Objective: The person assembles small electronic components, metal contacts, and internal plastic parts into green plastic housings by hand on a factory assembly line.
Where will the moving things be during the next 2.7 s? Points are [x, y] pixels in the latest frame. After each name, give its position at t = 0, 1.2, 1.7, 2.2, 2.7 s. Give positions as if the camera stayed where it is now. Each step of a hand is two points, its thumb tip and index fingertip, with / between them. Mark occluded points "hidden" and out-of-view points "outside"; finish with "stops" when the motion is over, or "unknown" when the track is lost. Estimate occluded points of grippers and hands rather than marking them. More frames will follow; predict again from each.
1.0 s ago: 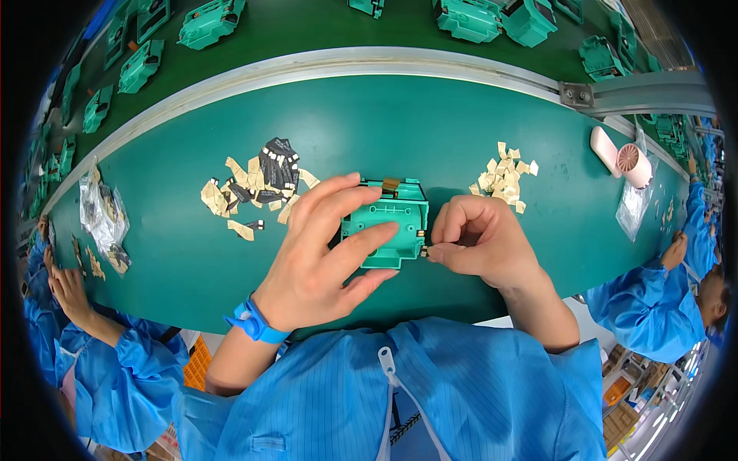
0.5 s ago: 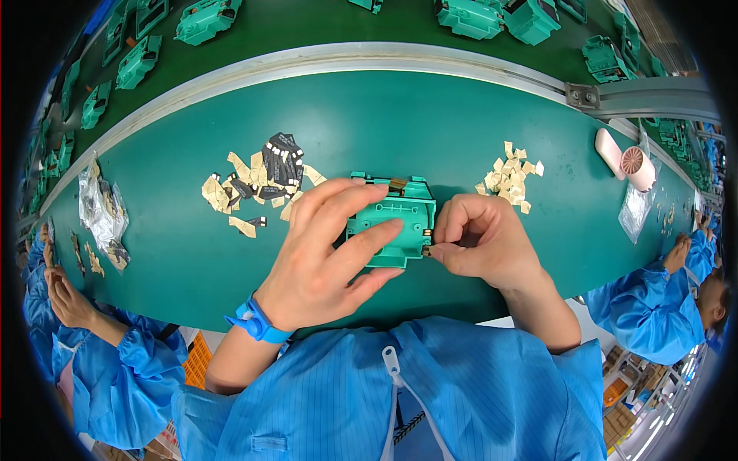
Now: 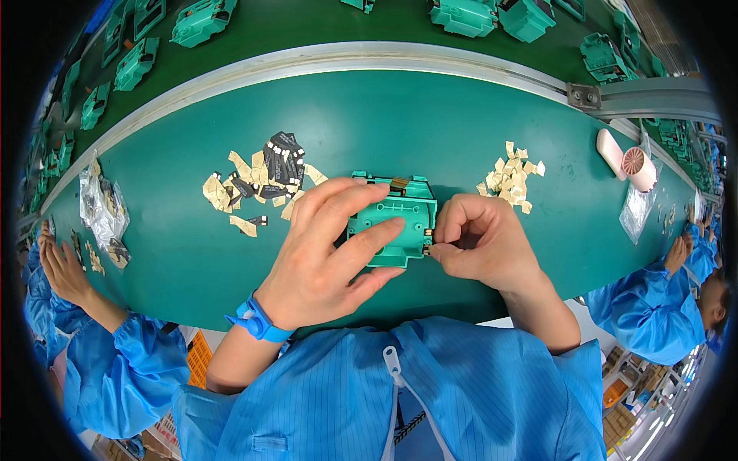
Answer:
green plastic housing: [393, 221] [401, 216] [379, 214] [374, 205] [375, 219]
left hand: [385, 272]/[394, 228] [391, 270]/[417, 248] [368, 260]/[417, 262] [372, 258]/[409, 257] [374, 269]/[406, 271]
right hand: [431, 254]/[453, 246] [433, 252]/[458, 247] [437, 242]/[447, 238] [433, 261]/[452, 245] [434, 260]/[439, 258]

